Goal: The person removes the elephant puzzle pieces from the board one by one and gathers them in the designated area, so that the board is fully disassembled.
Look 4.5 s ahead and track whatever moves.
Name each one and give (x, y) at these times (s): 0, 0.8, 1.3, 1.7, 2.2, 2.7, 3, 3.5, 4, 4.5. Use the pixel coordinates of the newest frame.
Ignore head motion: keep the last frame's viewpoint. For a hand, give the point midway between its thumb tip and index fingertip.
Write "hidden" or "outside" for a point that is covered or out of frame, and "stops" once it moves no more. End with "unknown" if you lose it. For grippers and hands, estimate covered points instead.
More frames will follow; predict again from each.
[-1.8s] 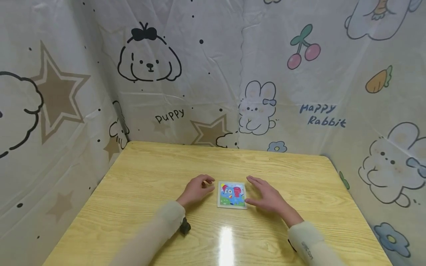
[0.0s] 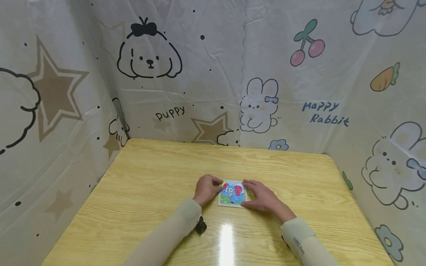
yellow and red puzzle piece: (225, 185) (225, 185) (225, 185) (226, 185) (225, 184) (221, 180) (215, 175) (208, 171) stops
left hand: (223, 183) (223, 182) (223, 182) (224, 181) (224, 181) (219, 177) (213, 172) (207, 168) (207, 168) (214, 174)

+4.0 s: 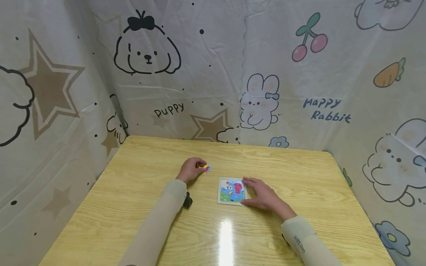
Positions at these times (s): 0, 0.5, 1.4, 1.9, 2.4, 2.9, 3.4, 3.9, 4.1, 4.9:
blue elephant trunk puzzle piece: (224, 191) (224, 191) (225, 190) (225, 189) (225, 189) (225, 188) (221, 184) (207, 173) (201, 169) (196, 168)
left hand: (206, 166) (213, 172) (224, 188) (225, 187) (225, 187) (225, 187) (220, 180) (206, 170) (200, 166) (196, 165)

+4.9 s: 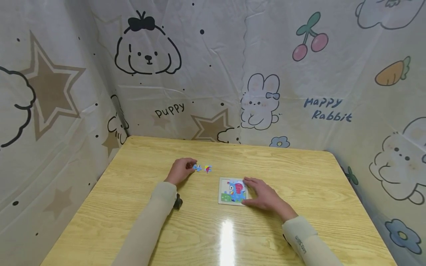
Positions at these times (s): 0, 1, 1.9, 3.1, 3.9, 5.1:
green puzzle piece: (226, 198) (226, 198) (226, 198) (226, 197) (227, 196) (204, 177)
left hand: (196, 165) (201, 168) (225, 195) (226, 193) (227, 193) (204, 174)

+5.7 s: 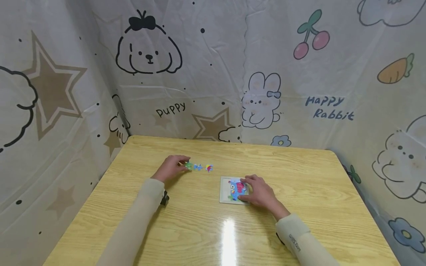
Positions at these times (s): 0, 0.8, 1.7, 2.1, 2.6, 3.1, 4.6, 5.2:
left hand: (189, 163) (187, 162) (200, 164) (223, 177) (230, 181) (231, 180) (232, 177) (229, 177)

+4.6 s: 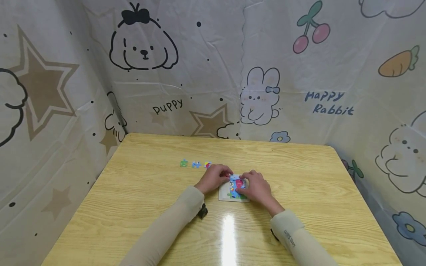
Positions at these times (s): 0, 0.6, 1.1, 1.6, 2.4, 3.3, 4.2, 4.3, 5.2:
light blue and pink puzzle piece: (234, 179) (232, 179) (221, 179) (209, 179) (206, 179) hidden (205, 180) stops
blue elephant eye puzzle piece: (233, 186) (233, 186) (233, 186) (233, 186) (233, 186) (233, 186) (234, 186) (234, 186) (217, 181)
left hand: (231, 175) (227, 174) (217, 175) (206, 176) (203, 177) (226, 182) (233, 184) (233, 184) (216, 177)

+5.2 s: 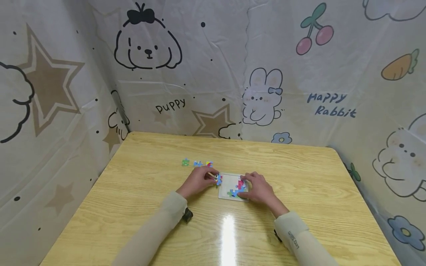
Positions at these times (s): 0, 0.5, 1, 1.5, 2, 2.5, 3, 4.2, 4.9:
blue elephant eye puzzle piece: (219, 180) (199, 176) stops
left hand: (218, 177) (198, 173) (194, 173) (195, 174) (195, 175) (201, 175) (226, 190) (233, 190) (231, 188)

